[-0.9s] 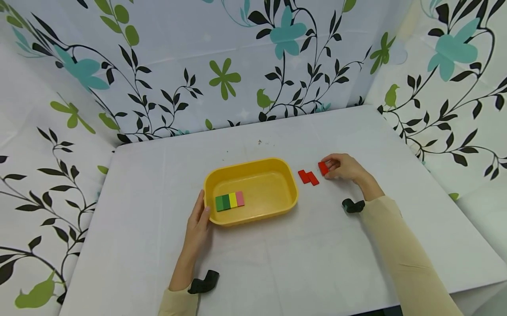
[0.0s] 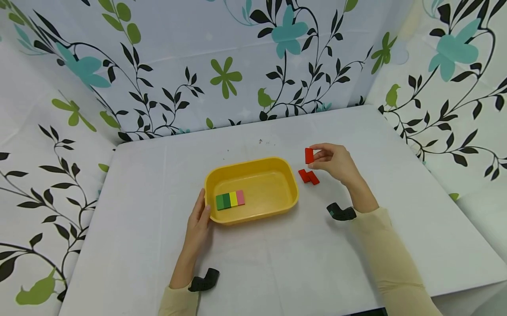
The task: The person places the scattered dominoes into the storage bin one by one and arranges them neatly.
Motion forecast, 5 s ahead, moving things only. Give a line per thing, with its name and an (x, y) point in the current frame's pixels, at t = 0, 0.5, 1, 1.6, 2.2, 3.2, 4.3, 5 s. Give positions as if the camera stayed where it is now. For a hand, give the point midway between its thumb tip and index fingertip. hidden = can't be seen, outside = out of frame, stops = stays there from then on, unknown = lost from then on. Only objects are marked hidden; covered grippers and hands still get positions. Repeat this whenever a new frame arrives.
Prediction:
red domino: (309, 155) (276, 167) (252, 181) (247, 190) (248, 194) stops
right hand: (305, 156) (272, 168) (248, 183) (244, 192) (245, 194) (245, 196) (245, 196) (267, 168)

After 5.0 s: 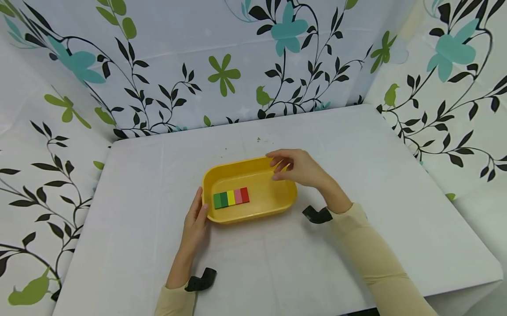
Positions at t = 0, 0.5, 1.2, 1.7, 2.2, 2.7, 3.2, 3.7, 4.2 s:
red domino: (311, 177) (311, 177) (311, 177) (311, 177) (311, 176) (312, 164) (293, 157) (258, 174) (252, 187)
right hand: (266, 167) (306, 156) (307, 175) (306, 176) (307, 176) (308, 165) (289, 159) (256, 176) (248, 189)

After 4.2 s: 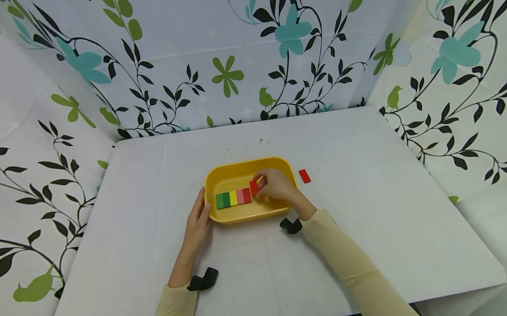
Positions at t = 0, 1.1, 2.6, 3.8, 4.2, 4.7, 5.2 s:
right hand: (251, 190) (251, 195) (251, 196) (282, 163) (307, 157) (308, 166) (303, 172)

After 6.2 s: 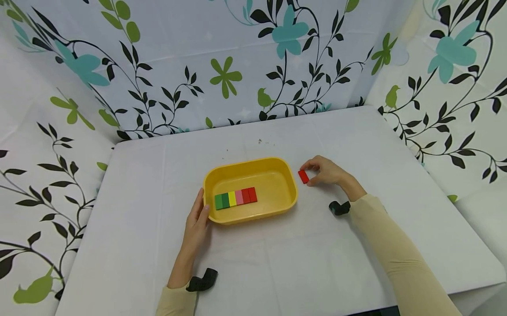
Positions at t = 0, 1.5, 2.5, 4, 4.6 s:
red domino: (303, 176) (298, 158) (262, 177) (259, 192) (259, 193)
right hand: (300, 176) (294, 160) (259, 177) (256, 194) (256, 195)

